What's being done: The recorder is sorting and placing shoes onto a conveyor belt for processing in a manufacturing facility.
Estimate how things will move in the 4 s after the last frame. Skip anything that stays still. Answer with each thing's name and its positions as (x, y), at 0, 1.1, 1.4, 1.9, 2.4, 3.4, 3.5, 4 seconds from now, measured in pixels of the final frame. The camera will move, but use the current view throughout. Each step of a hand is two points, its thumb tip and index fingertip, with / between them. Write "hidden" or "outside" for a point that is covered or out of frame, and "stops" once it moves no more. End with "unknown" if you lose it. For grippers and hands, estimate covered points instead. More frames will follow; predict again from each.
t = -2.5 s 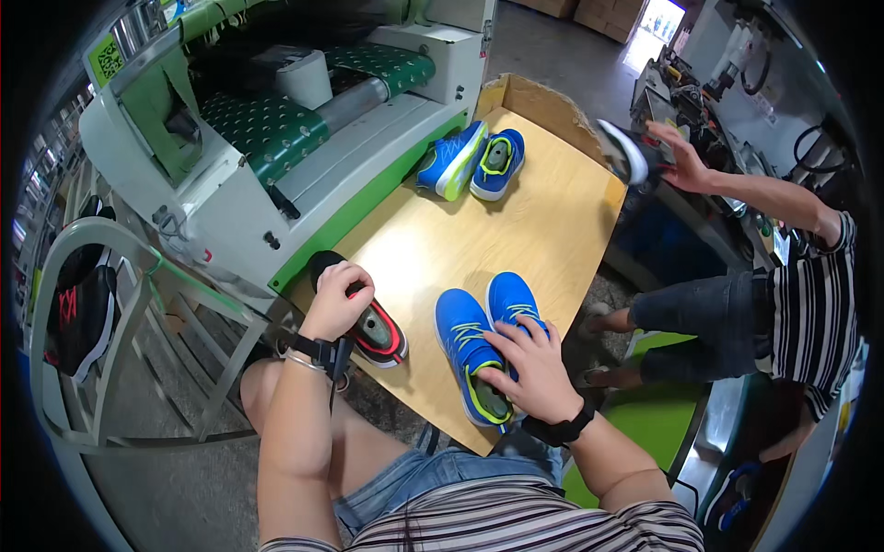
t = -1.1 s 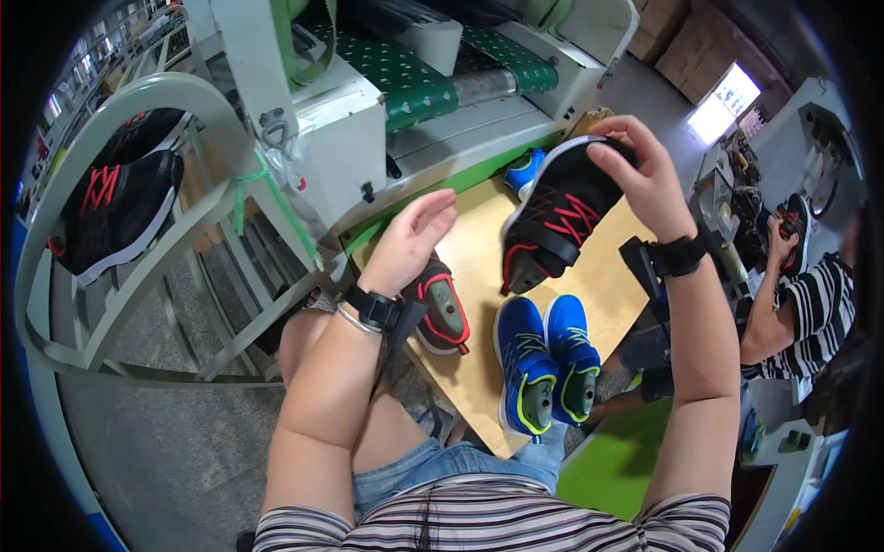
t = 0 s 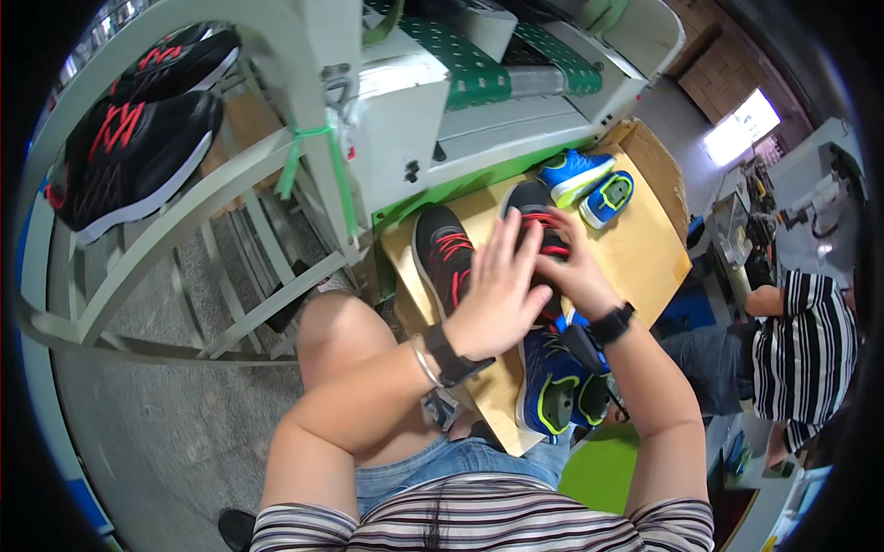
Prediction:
black sneaker with red laces: (536, 235) (588, 252) (583, 246) (576, 254) (571, 236) (587, 266) (586, 268) (574, 264)
black sneaker with red laces: hidden (630, 238) (630, 249) (576, 253) (551, 255) stops
blue sneaker with lime trim: (606, 199) (606, 199) (606, 199) (606, 199) (607, 195) (615, 339) stops
left hand: (545, 289)/(536, 224) (525, 310)/(528, 247) (531, 314)/(530, 231) (531, 317)/(540, 267) (529, 321)/(536, 273) (526, 313)/(537, 268) stops
right hand: (533, 258)/(546, 211) (645, 242)/(670, 247) (629, 261)/(654, 249) (594, 261)/(611, 239) (595, 188)/(620, 180) (612, 373)/(642, 333) (609, 366)/(643, 332) (610, 365)/(643, 334)

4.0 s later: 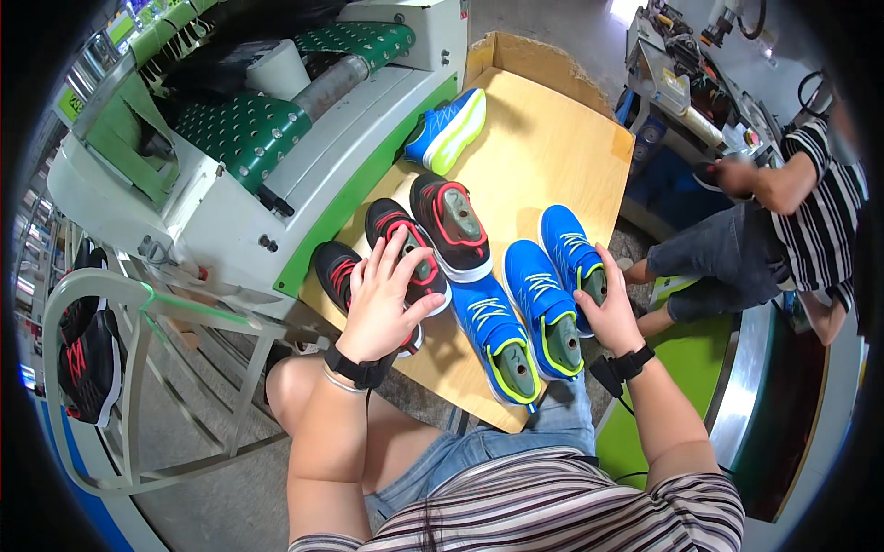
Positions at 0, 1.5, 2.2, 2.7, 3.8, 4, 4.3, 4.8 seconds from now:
black sneaker with red laces: (405, 253) hidden (419, 195) (419, 195) (419, 195) (419, 195) (411, 235) (359, 142)
black sneaker with red laces: (450, 226) (450, 226) (450, 226) (450, 221) (214, 105) stops
black sneaker with red laces: hidden (564, 147) (564, 147) (568, 158) (316, 34) stops
black sneaker with red laces: hidden hidden hidden hidden (571, 142) (573, 148) (583, 186) (594, 193)

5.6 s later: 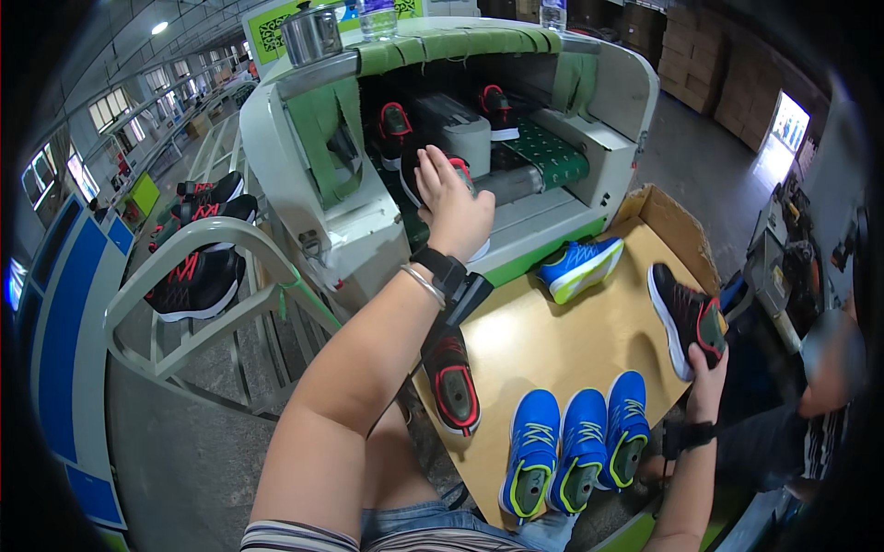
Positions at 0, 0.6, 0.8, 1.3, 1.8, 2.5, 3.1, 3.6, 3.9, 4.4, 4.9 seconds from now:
black sneaker with red laces: (439, 190) (445, 183) (437, 180) (407, 135) (407, 135) (407, 135) (407, 135) (407, 135) (407, 135) hidden hidden
black sneaker with red laces: (687, 320) (555, 139) (557, 147) (557, 147) (557, 147) (557, 147) (557, 147) (557, 147) (557, 147) hidden hidden
blue sneaker with lime trim: (580, 450) (580, 450) (580, 450) (580, 450) (580, 450) (580, 450) (580, 447) (625, 369) (566, 153) (549, 143) (549, 143)
blue sneaker with lime trim: hidden hidden (622, 308) (627, 320) (608, 323) (520, 346) (451, 212) (444, 196) (440, 190) (424, 169) (402, 143)
left hand: (482, 193)/(428, 144) (462, 166)/(417, 129) (450, 149)/(405, 118) (475, 389)/(475, 340) (483, 378)/(466, 331) (538, 353)/(506, 303) (469, 199)/(410, 157) (464, 182)/(399, 144) (464, 176)/(403, 144) (442, 138)/(384, 125) (535, 513)/(523, 436)
right hand: (695, 347)/(711, 330) (557, 160)/(599, 133) (602, 217)/(628, 178) (644, 340)/(651, 323) (638, 322)/(629, 330) (573, 504)/(616, 469) (556, 495)/(601, 463) (658, 400)/(665, 364) (585, 156)/(594, 137) (622, 235)/(624, 210) (605, 466)/(646, 430)

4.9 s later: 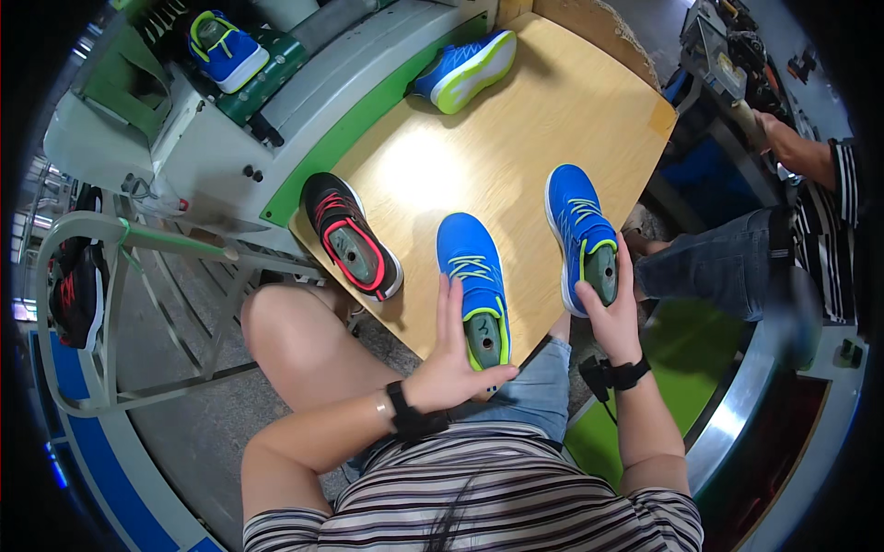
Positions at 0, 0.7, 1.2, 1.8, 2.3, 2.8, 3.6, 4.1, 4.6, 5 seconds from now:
black sneaker with red laces: (349, 236) (349, 236) (349, 236) (349, 236) (349, 236) (349, 236) (349, 236) (349, 232) (403, 233) (418, 236)
blue sneaker with lime trim: (474, 290) (545, 219) (545, 219) (545, 219) (545, 219) (545, 219) (545, 219) (530, 214) (453, 210) (470, 216)
blue sneaker with lime trim: (581, 237) (602, 221) (597, 222) (599, 218) (601, 221) (577, 79) outside stops
blue sneaker with lime trim: (463, 72) (480, 69) (473, 130) (483, 205) (302, 62) (269, 53) (208, 47) stops
left hand: (509, 371)/(455, 279) (479, 101)/(433, 67) (449, 194)/(456, 138) (518, 230)/(450, 175) (313, 54)/(250, 50) (268, 16)/(218, 35) (298, 40)/(222, 42) (396, 246)/(356, 205) (418, 259)/(390, 204) (424, 254)/(399, 201)
right hand: (575, 292)/(613, 239) (598, 265)/(629, 232) (593, 265)/(625, 231) (578, 261)/(621, 227) (576, 266)/(621, 237) (610, 133)/(633, 101) (542, 222)/(558, 161) (528, 246)/(561, 196) (437, 258)/(474, 206) (447, 261)/(488, 210)

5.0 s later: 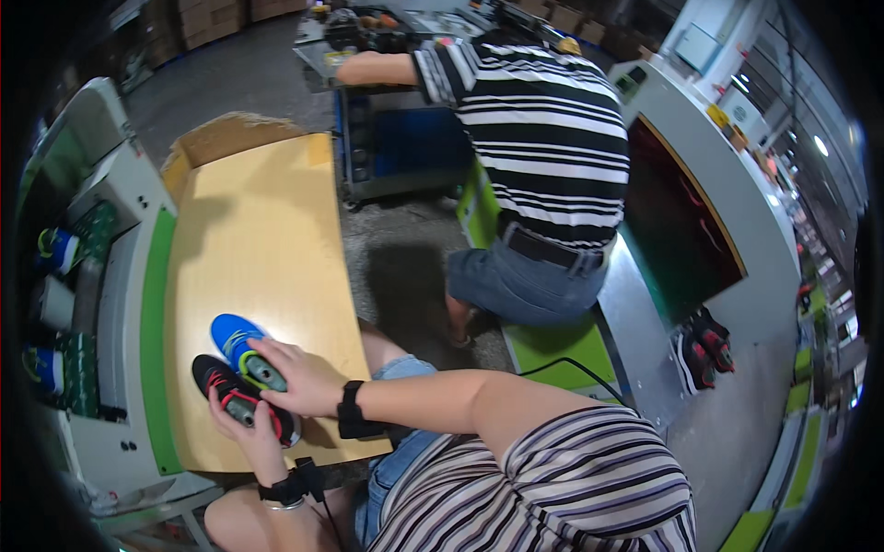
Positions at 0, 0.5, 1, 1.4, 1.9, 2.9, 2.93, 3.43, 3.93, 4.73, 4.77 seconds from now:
blue sneaker with lime trim: (250, 355) (250, 353) (255, 360) (256, 363) (266, 352) stops
left hand: (257, 406)/(211, 389) (252, 402)/(208, 386) (271, 407)/(222, 393) (274, 403)/(221, 391) (285, 389)/(232, 375) stops
right hand: (269, 395)/(254, 339) (266, 395)/(252, 338) (275, 401)/(262, 348) (283, 391)/(270, 339) (296, 375)/(280, 327) (293, 373)/(278, 326) (294, 374)/(277, 326) (294, 371)/(277, 325) (296, 367)/(280, 322) stops

